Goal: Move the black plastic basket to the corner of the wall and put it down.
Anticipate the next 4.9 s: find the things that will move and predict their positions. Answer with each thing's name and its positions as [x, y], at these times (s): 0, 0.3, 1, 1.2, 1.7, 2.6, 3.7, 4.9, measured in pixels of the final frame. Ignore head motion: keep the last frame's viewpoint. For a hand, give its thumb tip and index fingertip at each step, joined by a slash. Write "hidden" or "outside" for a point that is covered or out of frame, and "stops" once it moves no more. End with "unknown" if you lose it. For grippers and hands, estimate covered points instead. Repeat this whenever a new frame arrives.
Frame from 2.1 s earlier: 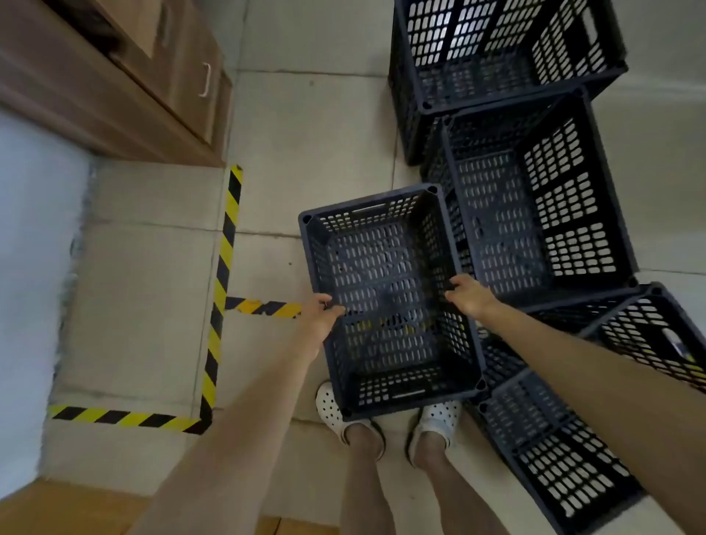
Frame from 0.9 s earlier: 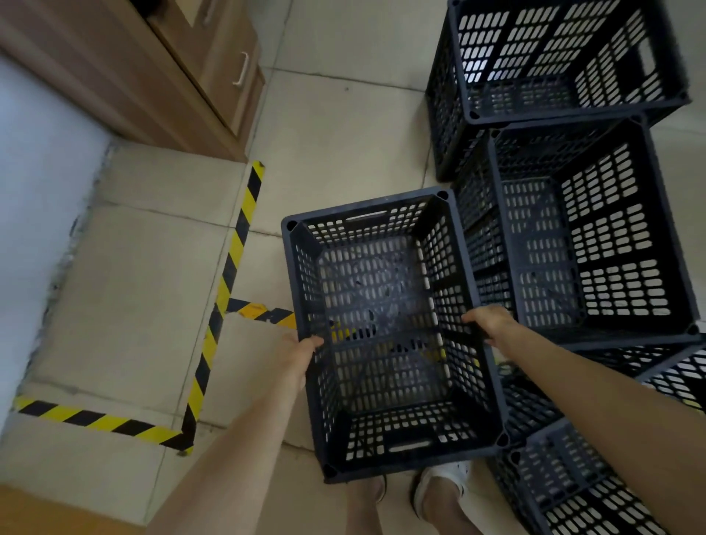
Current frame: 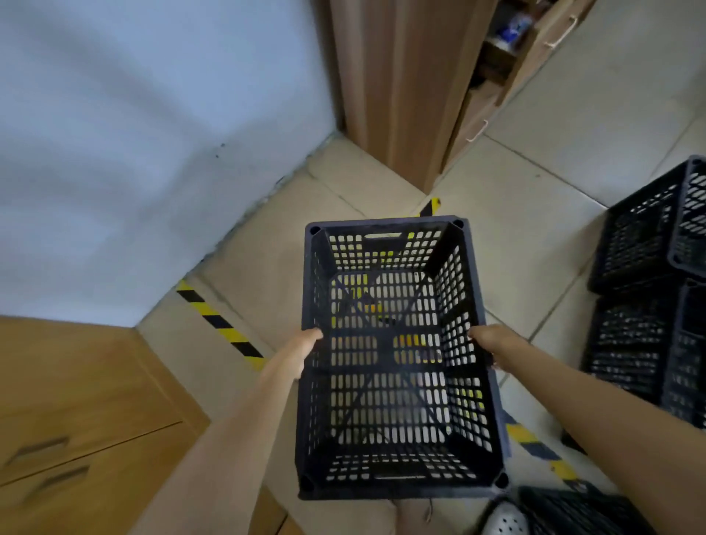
black plastic basket: [395, 355] [361, 343] [345, 306] [344, 292] [333, 286] [326, 274] [294, 237] [286, 224]
left hand: [322, 334]/[306, 339] [265, 331]/[262, 346] [269, 291]/[257, 302] [283, 285]/[272, 297] [303, 281]/[271, 276] [369, 327]/[365, 320] [326, 282]/[321, 278] [331, 230]/[332, 215]
right hand: [464, 333]/[468, 341] [407, 301]/[415, 309] [357, 239]/[378, 244] [346, 215]/[369, 226] [341, 230]/[353, 211] [382, 306]/[388, 310] [339, 265]/[345, 264] [370, 218]/[371, 228]

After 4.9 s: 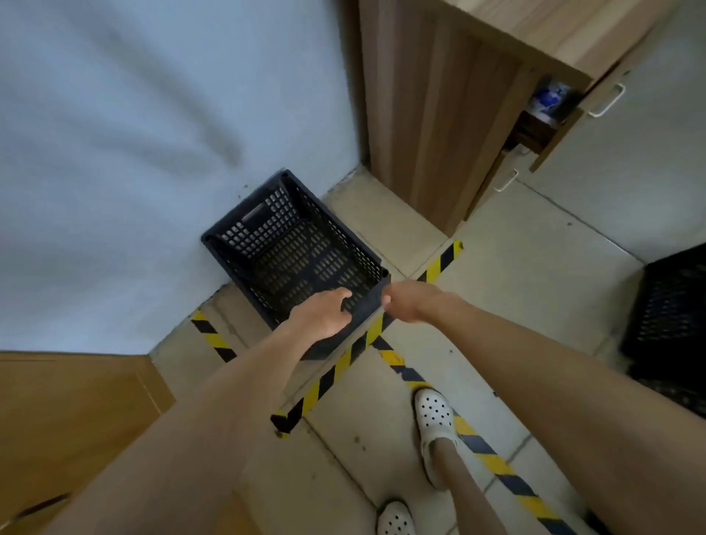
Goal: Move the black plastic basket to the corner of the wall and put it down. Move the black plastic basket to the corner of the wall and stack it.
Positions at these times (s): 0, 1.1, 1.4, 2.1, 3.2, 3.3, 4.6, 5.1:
black plastic basket: [673, 395] [673, 395] [673, 395] [651, 437] [634, 467] [636, 484] [510, 386] [352, 366]
left hand: [348, 310]/[350, 289] outside outside outside outside outside outside/[589, 516] [107, 530]/outside
right hand: [389, 299]/[390, 307] outside outside outside outside outside outside [644, 532]/[626, 506]

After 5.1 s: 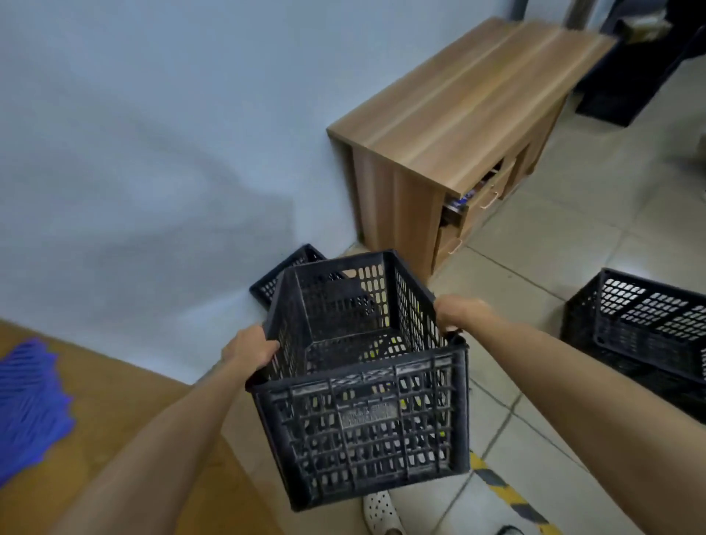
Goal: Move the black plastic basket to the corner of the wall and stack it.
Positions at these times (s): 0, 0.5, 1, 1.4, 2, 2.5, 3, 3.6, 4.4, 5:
black plastic basket: [355, 364] [304, 328] [307, 269] [302, 264] [298, 262] [299, 263] [298, 259] [301, 261] [293, 263] [299, 257]
left hand: [276, 339]/[264, 342] [222, 335]/[211, 340] [255, 305]/[249, 305] [268, 304]/[263, 305] [273, 308]/[265, 310] [269, 300]/[254, 298] [264, 300]/[250, 294] [270, 300]/[258, 298] [259, 305]/[249, 296] [267, 302]/[257, 292]
right hand: [448, 330]/[445, 326] [375, 278]/[375, 278] [361, 241]/[361, 235] [359, 253]/[364, 249] [356, 258]/[361, 254] [358, 256]/[352, 248] [357, 251]/[348, 240] [355, 253]/[349, 243] [351, 259]/[341, 247] [360, 251]/[349, 241]

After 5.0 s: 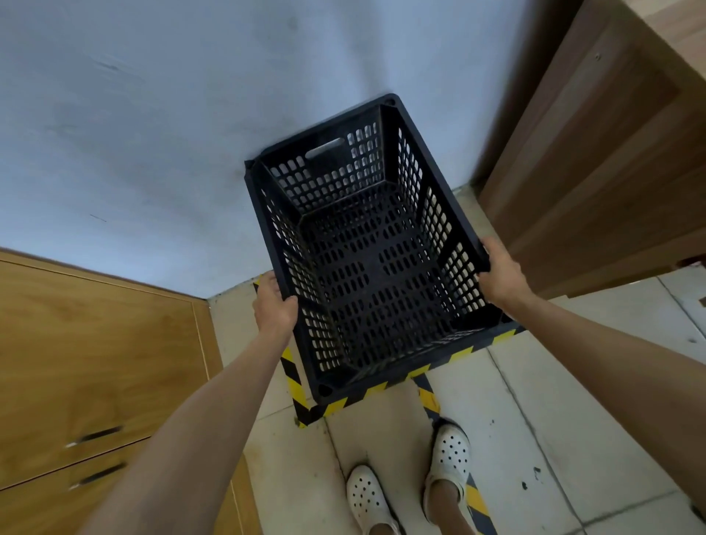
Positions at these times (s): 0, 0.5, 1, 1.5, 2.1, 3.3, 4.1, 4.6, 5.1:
black plastic basket: [371, 256] [373, 254] [370, 253] [387, 262] [391, 273] [425, 330] hidden hidden hidden
left hand: [292, 300]/[281, 275] [290, 299]/[278, 275] [377, 351]/[371, 328] [361, 381]/[392, 345] [361, 386]/[393, 343] [555, 499]/[589, 484] outside outside outside
right hand: [493, 276]/[480, 241] [489, 280]/[474, 245] [478, 280]/[480, 236] [510, 306]/[503, 276] [527, 335]/[487, 301] outside outside outside outside

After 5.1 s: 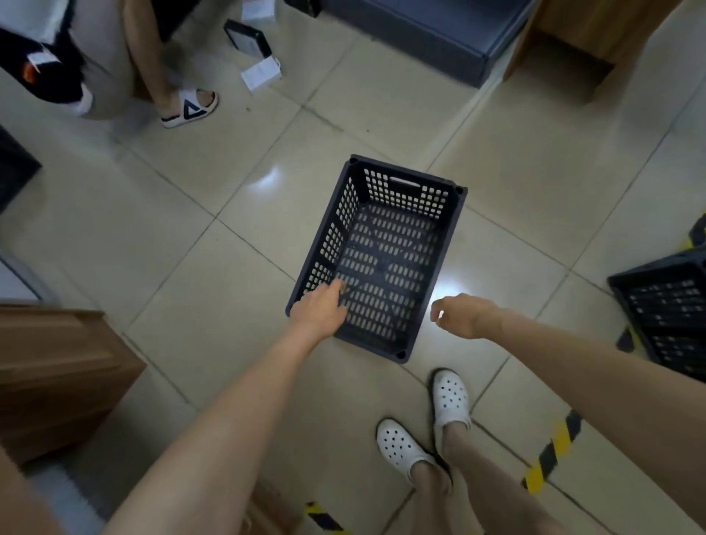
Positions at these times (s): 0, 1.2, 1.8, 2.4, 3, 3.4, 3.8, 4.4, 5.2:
black plastic basket: [379, 258] [380, 264] [378, 267] [329, 209] [271, 0] [328, 43] [229, 78] outside outside
left hand: [343, 304]/[342, 287] [322, 262]/[302, 240] [318, 243]/[303, 246] [215, 136]/[201, 146] outside outside unknown
right hand: [437, 312]/[435, 316] [414, 279]/[432, 279] [435, 267]/[444, 271] [421, 170]/[429, 171] outside outside outside unknown

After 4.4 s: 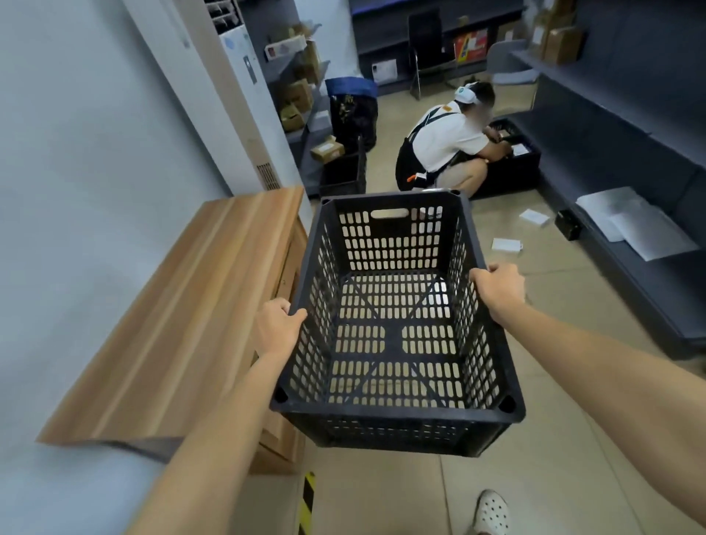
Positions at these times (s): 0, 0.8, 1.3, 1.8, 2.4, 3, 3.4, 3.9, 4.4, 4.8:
black plastic basket: [395, 325] [401, 512] outside outside outside outside outside outside outside outside
left hand: [305, 312]/[286, 323] [274, 500]/outside outside outside outside outside outside outside outside outside
right hand: [473, 273]/[475, 282] [468, 403]/[483, 419] [404, 507]/[414, 513] outside outside outside outside outside outside outside

